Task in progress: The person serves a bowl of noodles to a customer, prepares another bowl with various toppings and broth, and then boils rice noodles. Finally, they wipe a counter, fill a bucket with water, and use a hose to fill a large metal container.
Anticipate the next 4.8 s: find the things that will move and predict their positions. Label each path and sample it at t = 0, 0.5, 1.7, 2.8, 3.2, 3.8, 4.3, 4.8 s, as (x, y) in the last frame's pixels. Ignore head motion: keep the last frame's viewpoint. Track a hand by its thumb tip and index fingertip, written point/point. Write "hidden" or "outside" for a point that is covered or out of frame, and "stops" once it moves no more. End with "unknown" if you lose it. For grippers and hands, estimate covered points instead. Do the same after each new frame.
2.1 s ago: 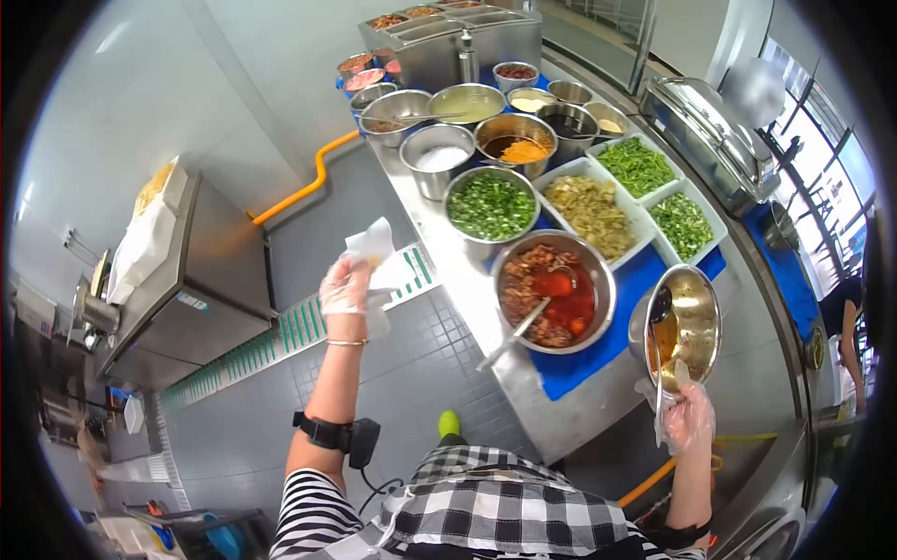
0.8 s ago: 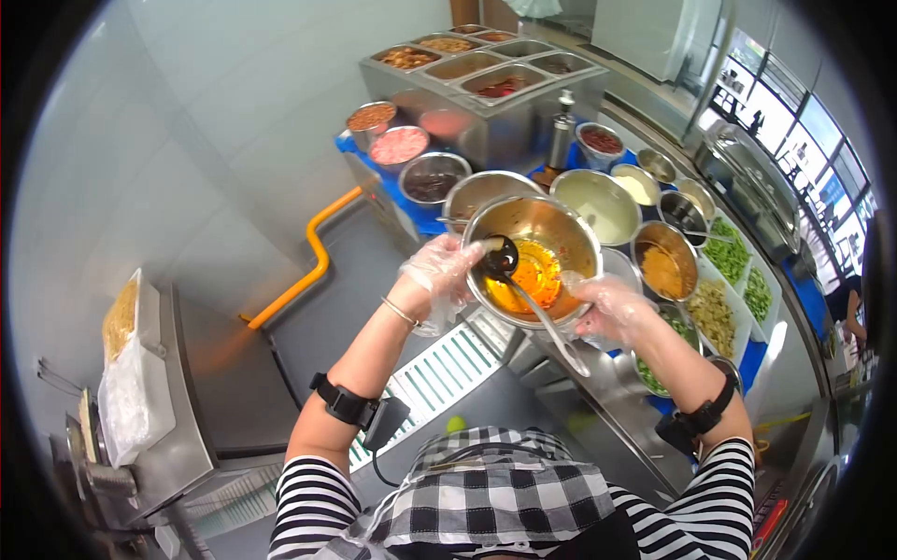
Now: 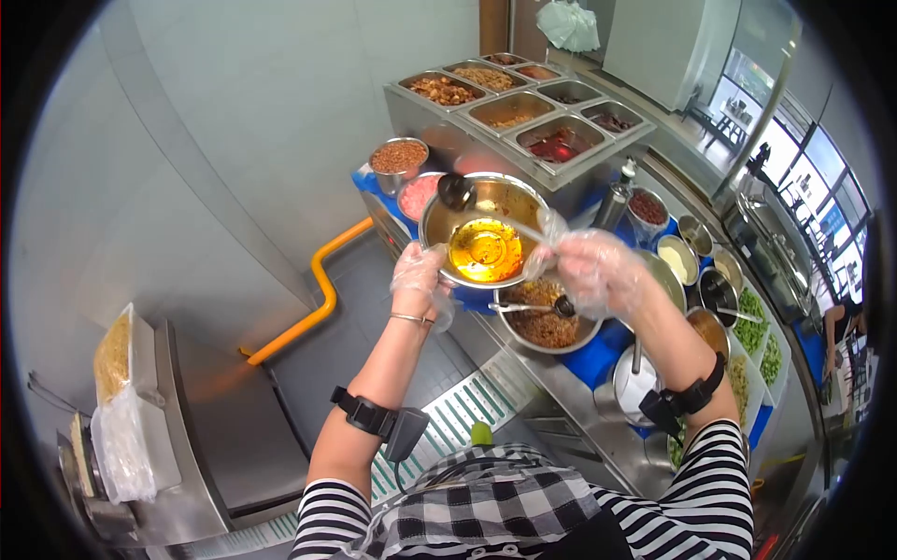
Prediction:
steel bowl with orange oil: (485, 231) (360, 282) hidden hidden hidden hidden hidden hidden
steel bowl of minced meat: (548, 314) (548, 314) (548, 314) (545, 301) (529, 302) (534, 299) (551, 298) (552, 305)
small steel ladle: (540, 307) (540, 307) (540, 307) (567, 322) (508, 298) (545, 319) (544, 324) (545, 313)
left hand: (446, 244)/(438, 247) (330, 309)/(323, 308) unknown
right hand: (563, 246)/(550, 256) (500, 106)/(503, 113) unknown

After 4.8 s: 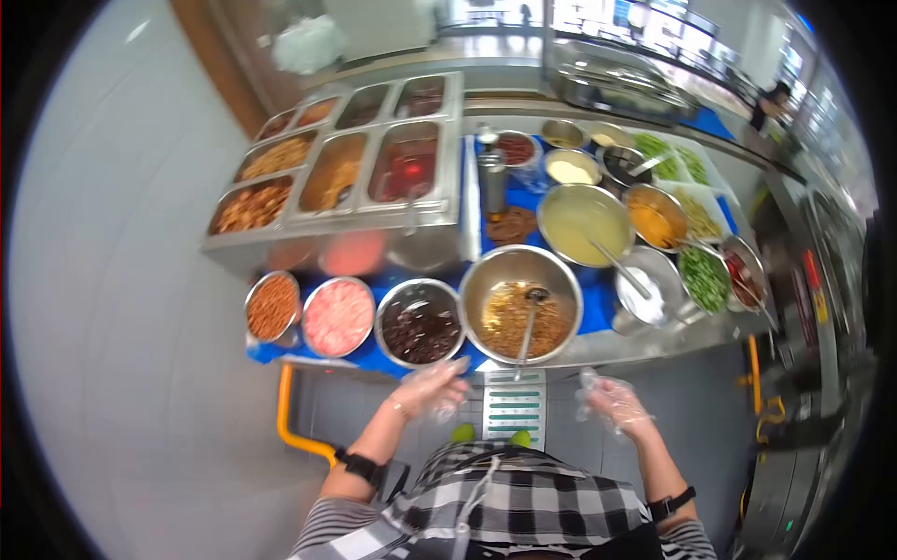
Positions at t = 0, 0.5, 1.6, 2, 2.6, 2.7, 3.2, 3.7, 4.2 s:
steel pot of red meat stew: (743, 276) (743, 276) (743, 273) (745, 274) (739, 218) (724, 211) (663, 206) stops
long steel serving ladle: (751, 294) (751, 294) (761, 272) (767, 273) (791, 210) (785, 198) (741, 182) (733, 185) (738, 190)
left hand: (455, 368)/(466, 366) (568, 378)/(572, 384) (747, 299)/(739, 301) (741, 295)/(732, 286) (753, 238)/(738, 216) (741, 228)/(725, 205) (684, 219)/(668, 199) (677, 216)/(664, 198) (673, 212)/(663, 194)
right hand: (592, 397)/(596, 377) (672, 398)/(667, 401) (766, 286)/(760, 290) (770, 285)/(763, 288) (798, 219)/(790, 215) (791, 214)/(786, 208) (745, 200)/(740, 198) (738, 205)/(734, 199) (739, 211)/(740, 204)

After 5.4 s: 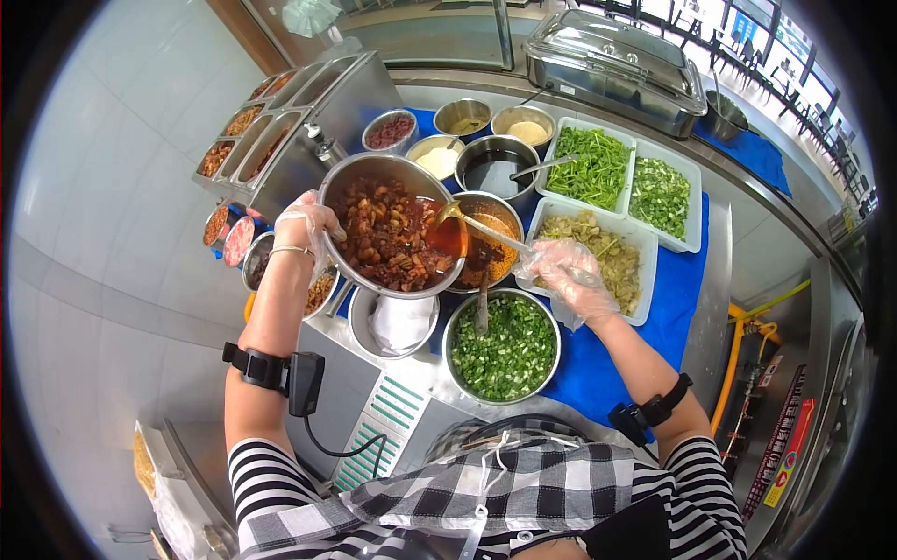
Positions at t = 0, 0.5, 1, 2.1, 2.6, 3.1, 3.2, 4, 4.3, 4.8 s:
steel pot of red meat stew: (392, 225) (392, 223) (396, 221) (391, 226) (375, 232) (371, 252) (369, 253) (392, 230) (398, 244) (544, 326)
long steel serving ladle: (493, 235) (506, 228) (499, 246) (504, 236) (510, 253) (483, 198) (462, 194) (417, 262) (434, 282) (588, 410)
left hand: (336, 224)/(330, 205) (336, 221)/(331, 201) (343, 218)/(334, 201) (335, 238)/(324, 222) (326, 259)/(316, 234) (323, 284)/(314, 256) (323, 288)/(313, 259) (357, 293)/(344, 269) (359, 301)/(345, 270) (471, 384)/(454, 333)
right hand: (541, 270)/(539, 269) (560, 266)/(555, 266) (544, 284)/(545, 281) (547, 273)/(546, 264) (562, 277)/(559, 275) (529, 228)/(523, 224) (521, 228)/(512, 223) (473, 343)/(457, 332) (484, 365)/(468, 346) (643, 512)/(624, 509)

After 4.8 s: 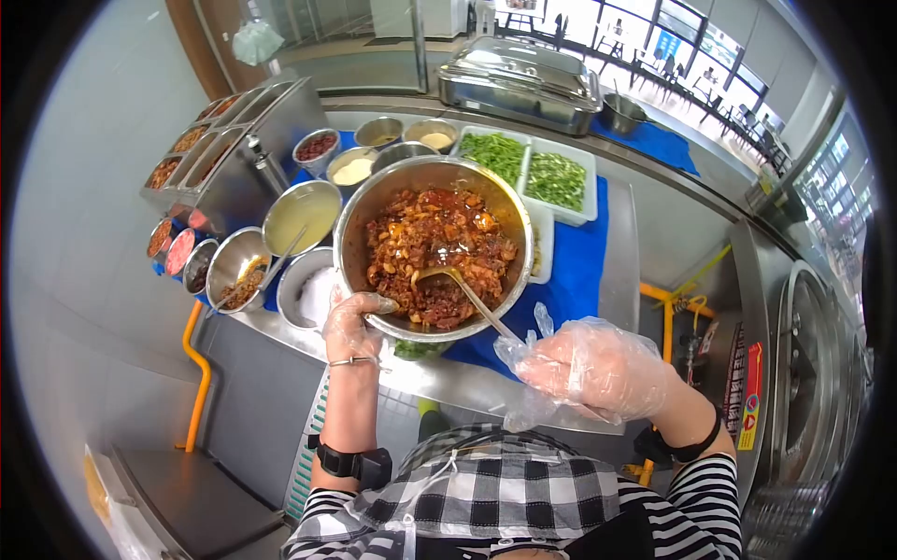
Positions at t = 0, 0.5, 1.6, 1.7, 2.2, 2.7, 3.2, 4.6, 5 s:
steel pot of red meat stew: (433, 249) (563, 325) (514, 386) (514, 386) hidden hidden hidden hidden hidden
long steel serving ladle: (476, 301) (615, 355) (524, 446) hidden hidden hidden hidden hidden hidden
left hand: (376, 303)/(361, 267) (506, 366)/(497, 333) (271, 500)/(275, 501) (256, 526)/(262, 528) outside outside outside unknown
right hand: (560, 385)/(529, 367) (667, 413)/(661, 399) (552, 407)/(533, 366) (468, 444)/(439, 411) outside/(265, 555) outside unknown

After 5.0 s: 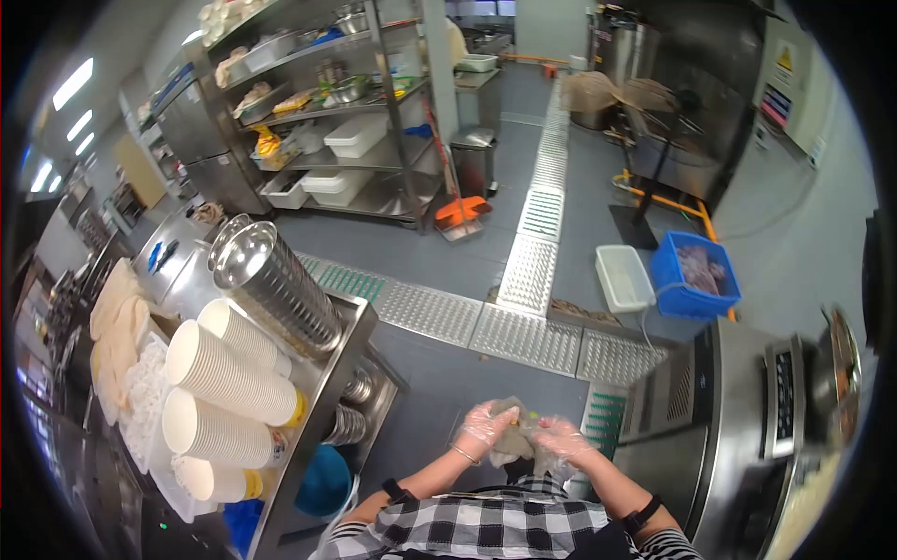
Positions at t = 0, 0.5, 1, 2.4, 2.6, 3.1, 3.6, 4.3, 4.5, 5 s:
grey cleaning cloth: (513, 431) (469, 275) (404, 205) (258, 176) (248, 172) (226, 185) (192, 189) (156, 225) (149, 229) (135, 232)
left hand: (512, 412)/(504, 404) (466, 257)/(456, 257) (392, 178)/(390, 192) (170, 157)/(163, 163) (150, 150)/(142, 156) (188, 201)/(189, 208) (185, 188)/(182, 192) (147, 218)/(149, 221) (141, 225)/(142, 228) (133, 228)/(133, 233)
right hand: (531, 438)/(531, 427) (485, 255)/(485, 255) (394, 187)/(393, 200) (256, 170)/(257, 177) (246, 167)/(246, 173) (223, 179)/(224, 184) (191, 186)/(191, 189) (158, 206)/(157, 211) (153, 210)/(152, 216) (122, 202)/(119, 206)

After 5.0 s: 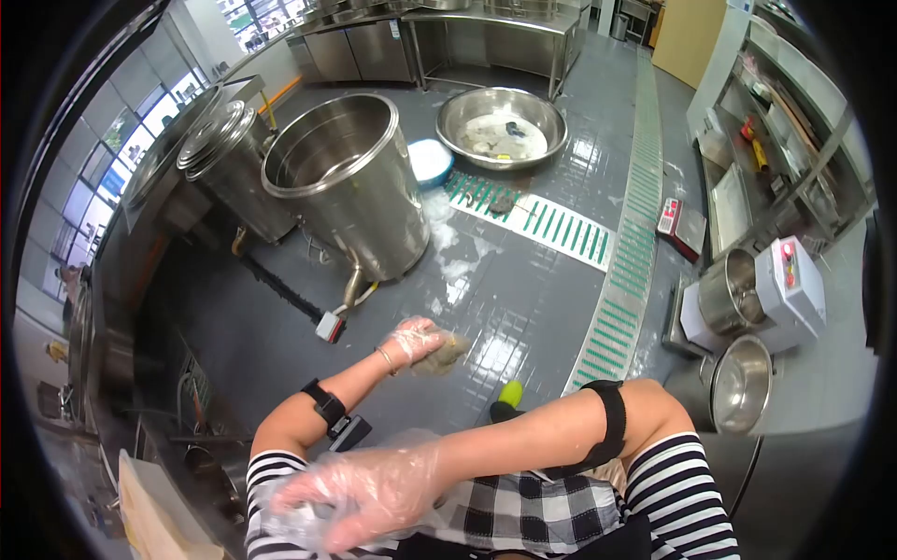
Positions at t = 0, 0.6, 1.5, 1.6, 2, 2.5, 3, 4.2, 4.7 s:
grey cleaning cloth: (440, 351) (476, 195) (489, 136) (489, 136) (489, 136) (489, 136) (489, 136) hidden hidden
curved metal pipe spout: (468, 199) (468, 199) (468, 199) (468, 199) (468, 199) (464, 195) (412, 158) (401, 164) (403, 162)
left hand: (446, 343)/(432, 338) (460, 248)/(454, 257) (475, 159)/(466, 167) (463, 165)/(457, 175) (451, 153)/(450, 161) (434, 184)/(432, 188) (408, 168)/(406, 170) (402, 167)/(397, 167) (401, 165)/(398, 166)
right hand: (334, 546)/(277, 515) (430, 160)/(397, 163) (509, 126)/(510, 132) (501, 142)/(503, 147) (476, 181)/(479, 184) (460, 195)/(465, 198) (415, 160)/(409, 157) (403, 163)/(396, 164) (400, 157)/(401, 161)

